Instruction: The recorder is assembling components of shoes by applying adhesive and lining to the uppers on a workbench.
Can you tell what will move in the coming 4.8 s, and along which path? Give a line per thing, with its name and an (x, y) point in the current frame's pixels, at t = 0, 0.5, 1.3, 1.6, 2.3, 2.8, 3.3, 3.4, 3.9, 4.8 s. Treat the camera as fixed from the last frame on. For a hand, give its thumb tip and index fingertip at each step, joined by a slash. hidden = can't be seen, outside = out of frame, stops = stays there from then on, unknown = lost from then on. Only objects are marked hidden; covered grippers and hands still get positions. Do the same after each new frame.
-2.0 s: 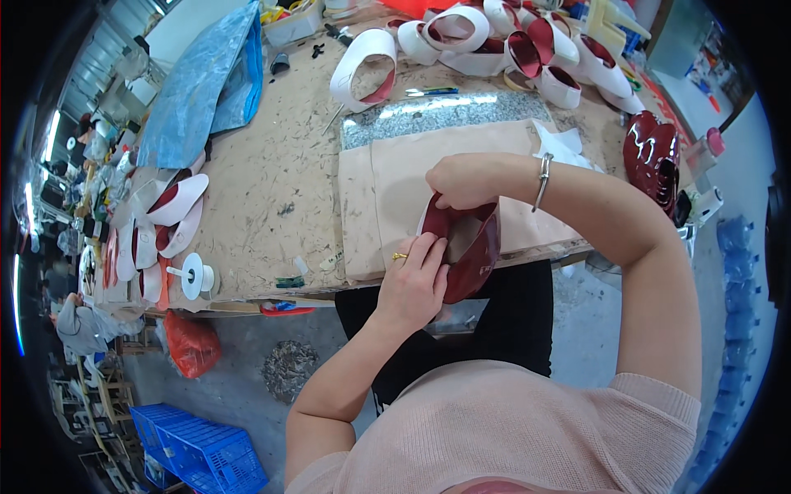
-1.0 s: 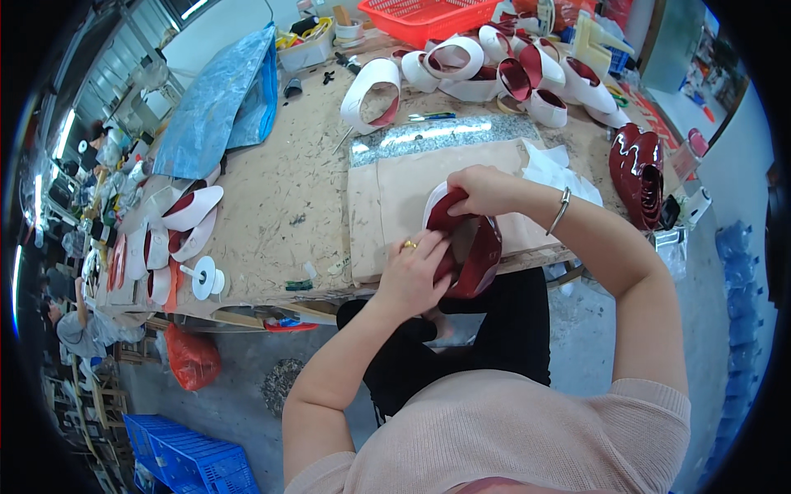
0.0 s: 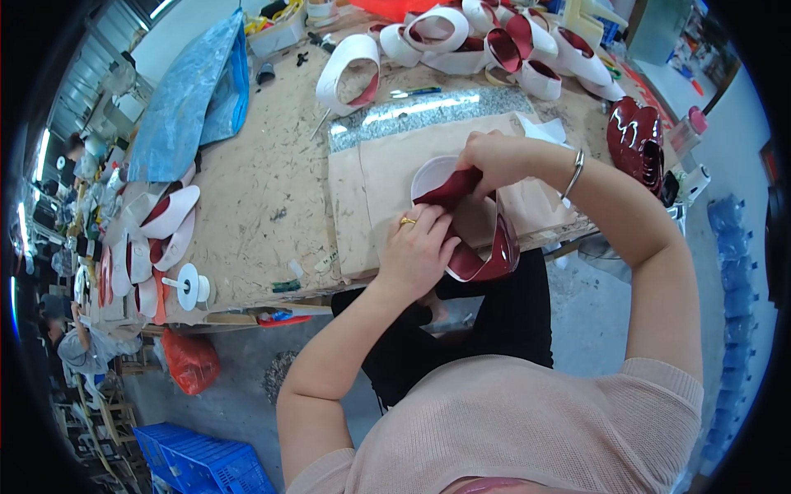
glossy burgundy shoe upper: (467, 222) (475, 218) (484, 214) (486, 207) (482, 208) (425, 177) (436, 180) (435, 178) (437, 177) (428, 183)
left hand: (454, 241)/(450, 213) (452, 246)/(460, 204) (454, 244)/(474, 194) (468, 233)/(488, 196) (485, 224)/(483, 177) (436, 214)/(410, 173) (449, 247)/(418, 195) (455, 243)/(424, 192) (494, 248)/(460, 180) (462, 260)/(421, 198)
right hand: (476, 194)/(464, 180) (478, 188)/(475, 171) (498, 190)/(484, 166) (493, 185)/(482, 160) (514, 195)/(531, 188) (447, 147)/(443, 130) (496, 176)/(485, 137) (496, 175)/(483, 137) (499, 176)/(486, 135) (442, 160)/(457, 146)

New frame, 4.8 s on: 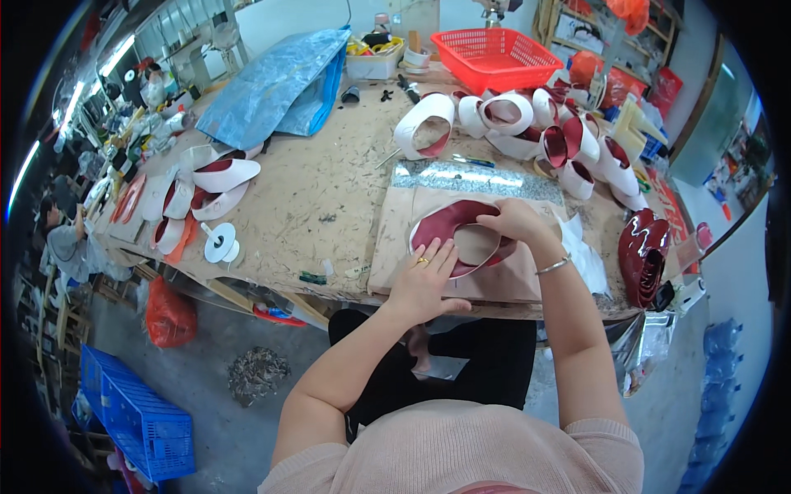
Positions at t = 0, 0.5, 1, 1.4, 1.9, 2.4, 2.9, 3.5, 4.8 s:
glossy burgundy shoe upper: (460, 237) (452, 247) (470, 247) (503, 223) (484, 227) (481, 227) (440, 236) (480, 211) (445, 233)
left hand: (469, 308)/(452, 247) (462, 321)/(450, 258) (450, 252)/(445, 220) (484, 231)/(467, 198) (467, 256)/(438, 215) (459, 277)/(433, 236) (428, 265)/(440, 253) (352, 286)/(283, 243) (399, 250)/(399, 236)
right hand: (477, 222)/(492, 215) (450, 222)/(466, 201) (460, 229)/(477, 207) (486, 217)/(498, 192) (477, 217)/(494, 196) (484, 194)/(489, 200) (448, 292)/(458, 264) (463, 285)/(468, 278) (460, 317)/(460, 310)

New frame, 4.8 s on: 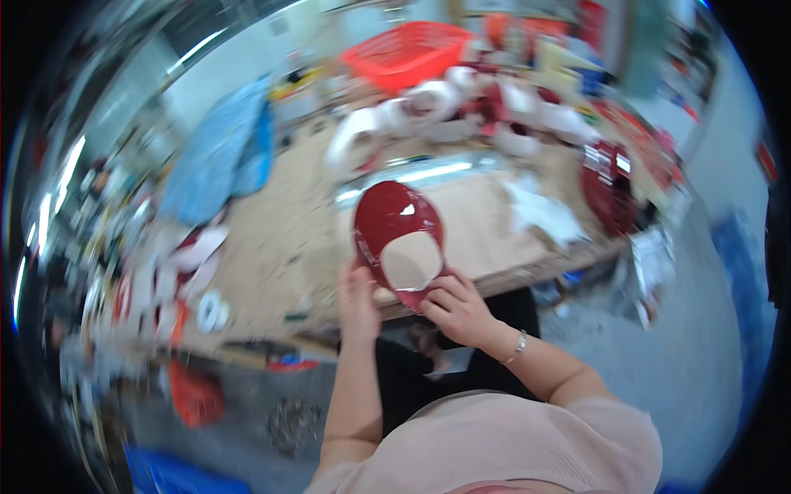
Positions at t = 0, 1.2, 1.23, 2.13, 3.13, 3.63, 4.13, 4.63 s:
glossy burgundy shoe upper: (399, 238) (599, 176) stops
white-backed burgundy shoe upper: (356, 142) (356, 142) (356, 142) (377, 188) (408, 232) stops
white adhesive lining piece: hidden hidden hidden hidden (524, 210) (522, 188) (512, 177) (557, 143)
bunch of white lining pieces: (543, 211) (543, 211) (543, 211) (543, 211) (537, 213) (524, 204) (516, 187) (514, 197)
left hand: (358, 268)/(357, 255) (372, 240)/(370, 227) (372, 226)/(368, 211) (322, 217)/(329, 213) (513, 201)/(503, 188) (507, 212)/(512, 198) (512, 209)/(510, 193) (491, 189)/(459, 174)
right hand: (436, 311)/(432, 305) (463, 254)/(463, 251) (465, 255)/(465, 252) (413, 139)/(395, 158) (527, 240)/(529, 234) (521, 200)/(524, 189) (522, 192)/(524, 184) (595, 138)/(591, 140)

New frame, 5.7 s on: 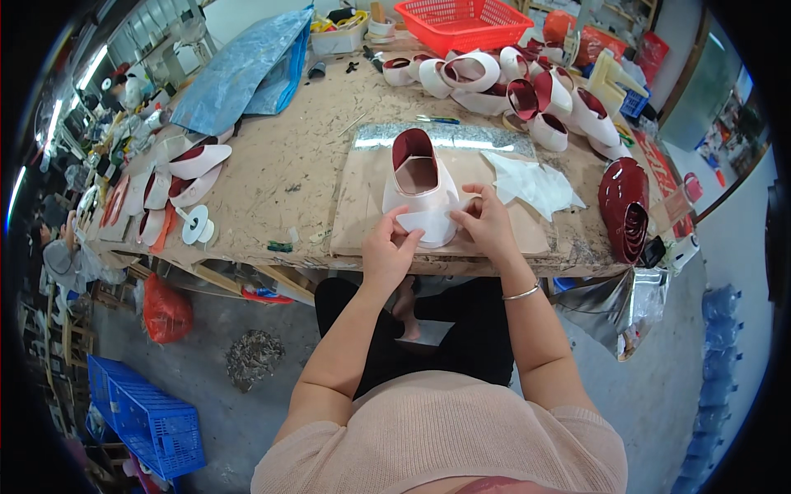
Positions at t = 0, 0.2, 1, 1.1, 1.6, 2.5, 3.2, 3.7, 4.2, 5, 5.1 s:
white-backed burgundy shoe upper: (419, 185) (419, 185) (416, 193) (418, 188) (415, 207) (415, 260) (324, 274) (359, 277) (346, 225) (364, 232) (337, 216)
white adhesive lining piece: (428, 224) (429, 223) (419, 224) (419, 219) (423, 239) hidden hidden hidden hidden hidden hidden
left hand: (418, 233)/(404, 209) (418, 236)/(405, 214) (453, 283)/(448, 231) (450, 284)/(443, 228) (403, 279)/(404, 250) (329, 284)/(369, 275) (368, 280)/(359, 248) (302, 240)/(338, 230) (319, 240)/(344, 228) (302, 206)/(321, 182) (311, 219)/(320, 184)
right hand: (452, 214)/(463, 192) (452, 215)/(461, 198) (451, 225)/(457, 201) (439, 249)/(443, 218) (445, 266)/(435, 245) (432, 223)/(425, 217) (366, 273)/(354, 259) (407, 237)/(405, 228) (378, 202)/(364, 209) (374, 186)/(357, 179) (383, 209)/(366, 199)

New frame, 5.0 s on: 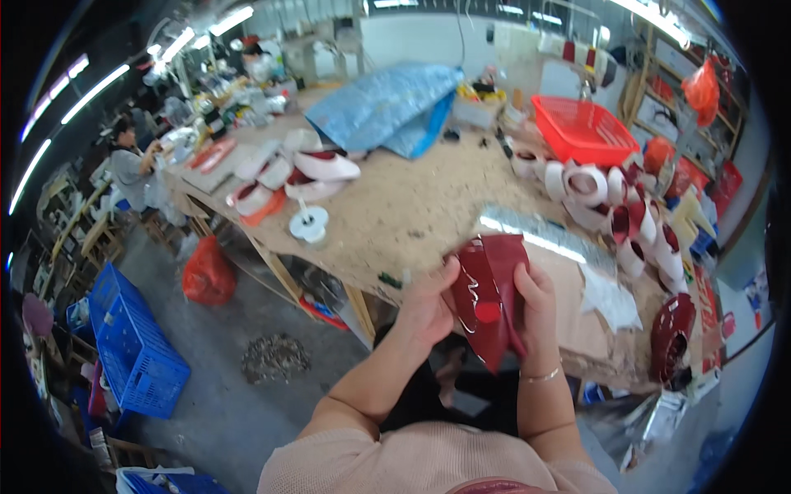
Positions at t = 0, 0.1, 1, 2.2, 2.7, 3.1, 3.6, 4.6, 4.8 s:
white-backed burgundy shoe upper: (489, 296) (476, 276) (539, 259) (541, 257) (543, 252) (539, 259) (531, 259) stops
left hand: (452, 257)/(466, 243) (460, 271)/(470, 245) (506, 303)/(510, 295) (526, 299)/(514, 292) (533, 300)/(526, 289) (515, 297)/(518, 286) (507, 299)/(508, 288) (503, 291)/(501, 285) (499, 285)/(502, 282)
right hand: (516, 264)/(501, 252) (519, 284)/(505, 271) (544, 327)/(544, 317) (540, 303)/(543, 294) (542, 287)/(545, 275) (521, 319)/(531, 301) (520, 317)/(529, 301) (512, 316)/(519, 299) (505, 313)/(515, 296)

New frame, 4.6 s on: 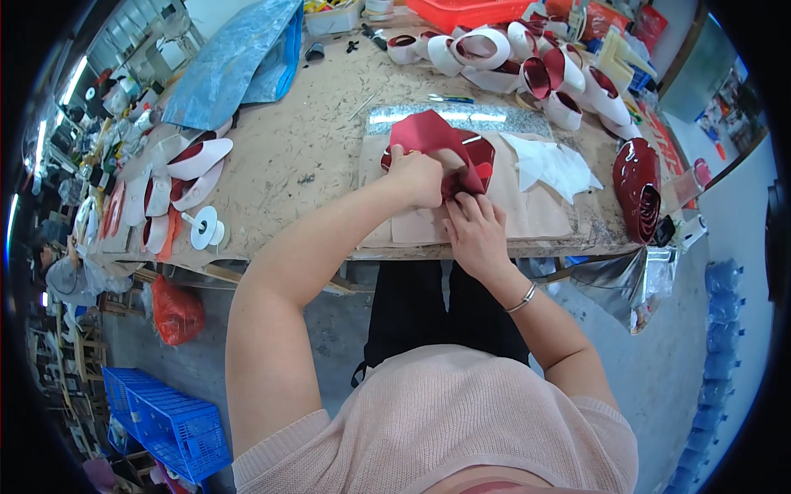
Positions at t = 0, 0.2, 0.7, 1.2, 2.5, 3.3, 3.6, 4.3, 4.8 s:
white-backed burgundy shoe upper: (442, 153) (443, 147) (435, 158) (428, 157) (408, 158) (447, 158) (437, 165) (450, 172) (451, 165)
left hand: (428, 197)/(424, 190) (421, 192)/(423, 187) (413, 200)/(408, 190) (397, 197)/(399, 188) (444, 204)/(444, 190) (438, 226)/(440, 216) (440, 240)/(440, 214) (464, 256)/(454, 212) (465, 253)/(461, 209)
right hand: (448, 221)/(448, 200) (439, 221)/(442, 199) (434, 219)/(437, 198) (427, 219)/(430, 197) (464, 189)/(468, 161) (458, 212)/(459, 198) (455, 198)/(456, 193) (472, 197)/(473, 187) (471, 199)/(473, 190)

